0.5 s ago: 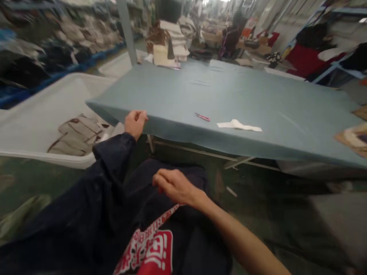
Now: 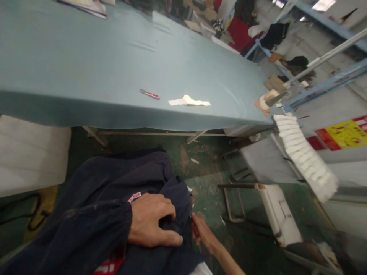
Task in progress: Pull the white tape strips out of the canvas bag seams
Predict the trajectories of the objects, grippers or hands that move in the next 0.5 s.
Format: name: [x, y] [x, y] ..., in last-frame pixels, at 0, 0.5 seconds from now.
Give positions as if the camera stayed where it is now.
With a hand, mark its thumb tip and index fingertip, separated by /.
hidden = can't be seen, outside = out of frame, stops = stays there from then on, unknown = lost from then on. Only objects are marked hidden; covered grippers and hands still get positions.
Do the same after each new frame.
navy work smock with red print: [132, 210] [138, 201]
left hand: [182, 247]/[174, 229] [200, 242]/[190, 238]
right hand: [191, 207]/[192, 227] [189, 216]/[199, 234]

